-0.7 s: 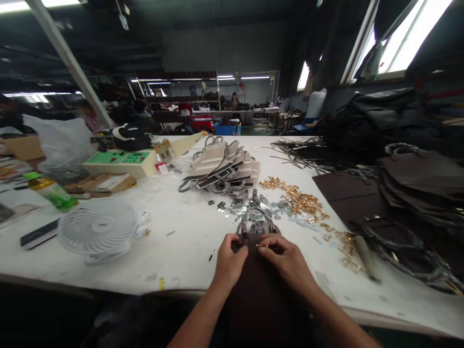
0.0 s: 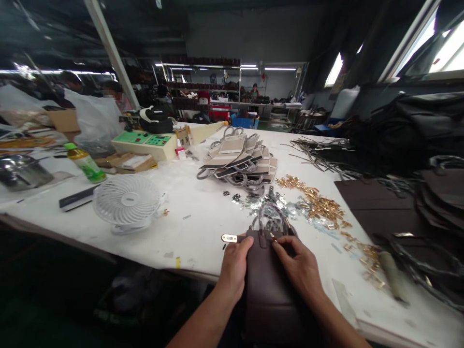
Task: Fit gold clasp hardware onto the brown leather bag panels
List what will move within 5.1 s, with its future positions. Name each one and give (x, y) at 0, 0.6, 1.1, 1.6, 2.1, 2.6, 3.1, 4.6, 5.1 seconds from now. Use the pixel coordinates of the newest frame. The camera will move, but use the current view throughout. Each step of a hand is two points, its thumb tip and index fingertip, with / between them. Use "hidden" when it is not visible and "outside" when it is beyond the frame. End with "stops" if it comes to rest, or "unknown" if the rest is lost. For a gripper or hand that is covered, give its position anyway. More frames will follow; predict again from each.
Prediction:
brown leather bag panel with handle: (273, 282) (278, 284) (285, 291) (289, 291) (283, 286) (288, 271) (296, 273) (280, 275) (294, 285)
small gold strap clasp: (274, 240) (274, 246) (278, 248) (278, 248) (275, 244) (265, 231) hidden hidden hidden
small gold strap clasp: hidden hidden hidden hidden hidden hidden (368, 261) (296, 257) (323, 250)
left hand: (253, 237)/(256, 236) (257, 240)/(259, 237) (267, 246)/(269, 241) (270, 248)/(275, 242) (271, 251)/(277, 244) (266, 234)/(255, 224) (292, 248)/(298, 235) (344, 258)/(339, 244) (306, 252)/(302, 237)
right hand: (277, 244)/(278, 245) (274, 255)/(275, 263) (278, 256)/(278, 261) (280, 256)/(278, 251) (277, 249)/(279, 243) (314, 245)/(313, 245) (370, 267)/(366, 268) (303, 260)/(303, 264) (329, 247)/(325, 246)

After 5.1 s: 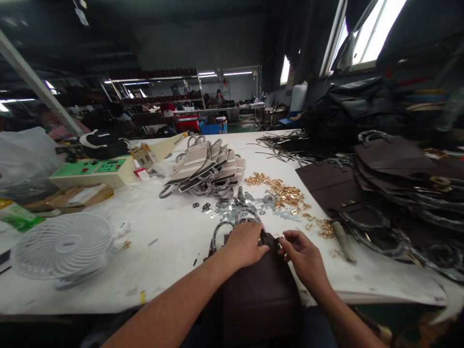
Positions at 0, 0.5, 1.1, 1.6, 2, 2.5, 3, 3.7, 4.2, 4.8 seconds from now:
small gold strap clasp: (279, 243) (277, 243) (278, 246) (276, 244) hidden hidden hidden (263, 241) (256, 237) hidden
left hand: (267, 249)/(263, 234) (265, 249)/(263, 239) (267, 253)/(266, 252) (265, 247)/(266, 251) (264, 247)/(268, 254) (256, 235)/(254, 239) (254, 238)/(252, 239) (255, 241)/(255, 245) (236, 246)/(239, 238) unknown
right hand: (281, 239)/(282, 237) (279, 248)/(280, 248) (281, 252)/(277, 246) (281, 251)/(273, 245) (278, 248)/(274, 246) (269, 240)/(267, 225) (266, 242)/(262, 243) (262, 246)/(263, 237) (259, 229)/(265, 235) (262, 190)/(263, 183)

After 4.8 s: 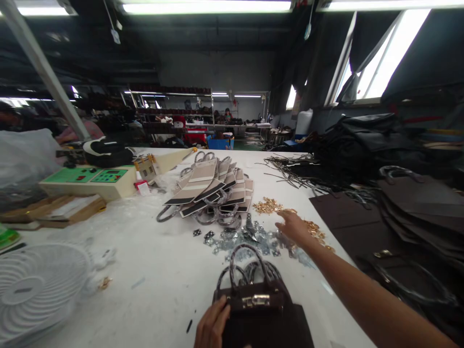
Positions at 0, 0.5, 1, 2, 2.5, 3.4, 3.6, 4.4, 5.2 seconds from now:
small gold clasp fitting: hidden hidden (271, 227) outside outside outside outside outside outside
right hand: (280, 223)/(279, 214) (267, 217)/(267, 211) (273, 219)/(270, 213) outside/(252, 335) outside outside outside outside outside

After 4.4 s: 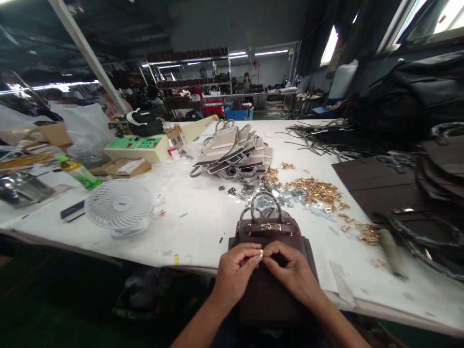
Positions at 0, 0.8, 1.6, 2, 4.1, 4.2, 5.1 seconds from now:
brown leather bag panel with handle: (270, 275) (270, 275) (270, 275) (270, 272) (288, 270) stops
small gold clasp fitting: (262, 253) (264, 256) (267, 252) (268, 254) (280, 228) (277, 227) (276, 227)
left hand: (259, 257)/(263, 256) (261, 260)/(266, 259) (262, 256)/(266, 253) (251, 245)/(249, 227) unknown
right hand: (265, 258)/(266, 262) (268, 256)/(265, 257) (270, 255)/(267, 252) (271, 256)/(272, 258) (283, 227)/(277, 224) stops

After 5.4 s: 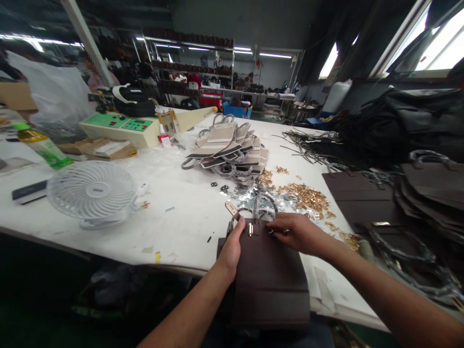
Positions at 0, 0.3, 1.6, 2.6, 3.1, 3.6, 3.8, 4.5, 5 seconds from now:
right hand: (277, 232)/(267, 231) (278, 233)/(268, 231) (273, 235)/(270, 236) (275, 236)/(266, 234) (274, 235)/(266, 233) (274, 237)/(265, 233) (272, 237)/(265, 234) (271, 236)/(265, 236) (269, 238)/(267, 239)

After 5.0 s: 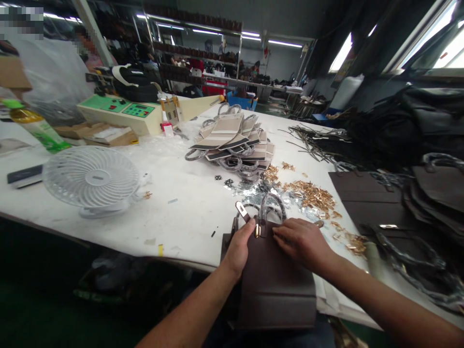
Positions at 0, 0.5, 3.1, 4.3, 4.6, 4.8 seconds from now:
right hand: (276, 236)/(274, 237) (281, 237)/(273, 238) (287, 195)/(285, 194) (297, 218)/(297, 205) (288, 214)/(287, 205) (301, 207)/(298, 202)

